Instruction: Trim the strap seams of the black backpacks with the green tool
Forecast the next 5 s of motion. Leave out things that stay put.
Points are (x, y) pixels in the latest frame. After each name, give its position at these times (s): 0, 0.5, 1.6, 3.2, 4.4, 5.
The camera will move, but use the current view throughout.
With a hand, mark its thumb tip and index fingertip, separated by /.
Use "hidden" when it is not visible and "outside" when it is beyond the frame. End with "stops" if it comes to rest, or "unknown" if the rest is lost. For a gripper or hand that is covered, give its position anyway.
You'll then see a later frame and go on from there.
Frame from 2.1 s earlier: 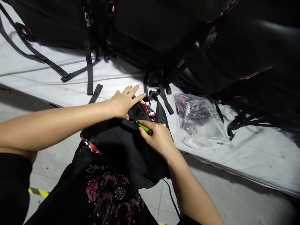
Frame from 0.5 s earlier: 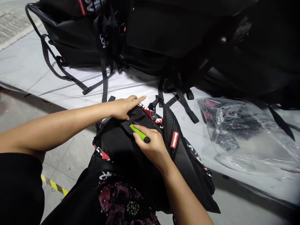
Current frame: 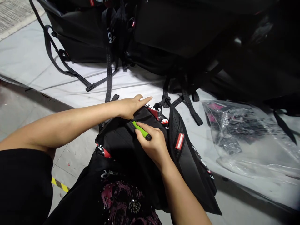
green trimming tool: (142, 131) (140, 129) (161, 101) (201, 146) (137, 124) (131, 117)
black backpack with red and white trim: (150, 159) (149, 156) (157, 117) (141, 151) (141, 156) (139, 152)
left hand: (187, 116)/(209, 96) (187, 116)/(208, 96) (187, 112)/(202, 94) (193, 119)/(208, 94) (186, 125)/(188, 119) (186, 125)/(185, 117)
right hand: (195, 129)/(191, 123) (194, 129)/(190, 122) (195, 126)/(191, 121) (283, 153)/(273, 148) (199, 122)/(196, 120) (187, 115)/(186, 117)

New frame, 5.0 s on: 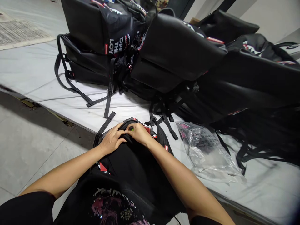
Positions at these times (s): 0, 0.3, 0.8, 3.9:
green trimming tool: (131, 129) (129, 137) (161, 162) (206, 140)
black backpack with red and white trim: (136, 166) (136, 169) (147, 188) hidden
left hand: (182, 138)/(182, 131) (183, 139)/(182, 128) (187, 140)/(185, 123) (205, 127)/(208, 127)
right hand: (183, 130)/(182, 131) (184, 130)/(183, 131) (185, 129)/(186, 131) outside

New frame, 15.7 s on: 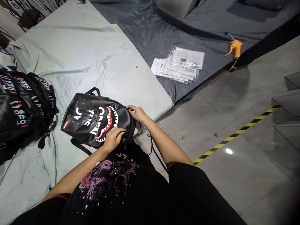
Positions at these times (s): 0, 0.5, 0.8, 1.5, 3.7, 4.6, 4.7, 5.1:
black backpack with shark mouth print: (98, 121) (98, 131) (108, 128) (100, 126) (112, 135) (113, 141) (113, 140) (118, 144)
left hand: (180, 130)/(182, 129) (168, 147)/(168, 133) (172, 141)/(175, 130) (192, 130)/(188, 126) (169, 91)/(172, 90) (175, 107)/(175, 95) (176, 112)/(175, 95) (170, 103)/(172, 97)
right hand: (187, 110)/(183, 106) (193, 113)/(193, 114) (191, 144)/(193, 146) (186, 149)/(187, 151) (176, 121)/(175, 112) (175, 113)/(177, 112) unknown

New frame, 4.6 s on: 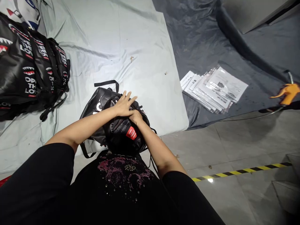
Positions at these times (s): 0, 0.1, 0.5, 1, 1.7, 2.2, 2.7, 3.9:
black backpack with shark mouth print: (115, 122) (115, 122) (119, 126) (128, 123) (137, 116) (144, 112) (146, 110) (146, 110)
left hand: (187, 109)/(191, 96) (185, 114)/(191, 96) (182, 102)/(186, 96) stops

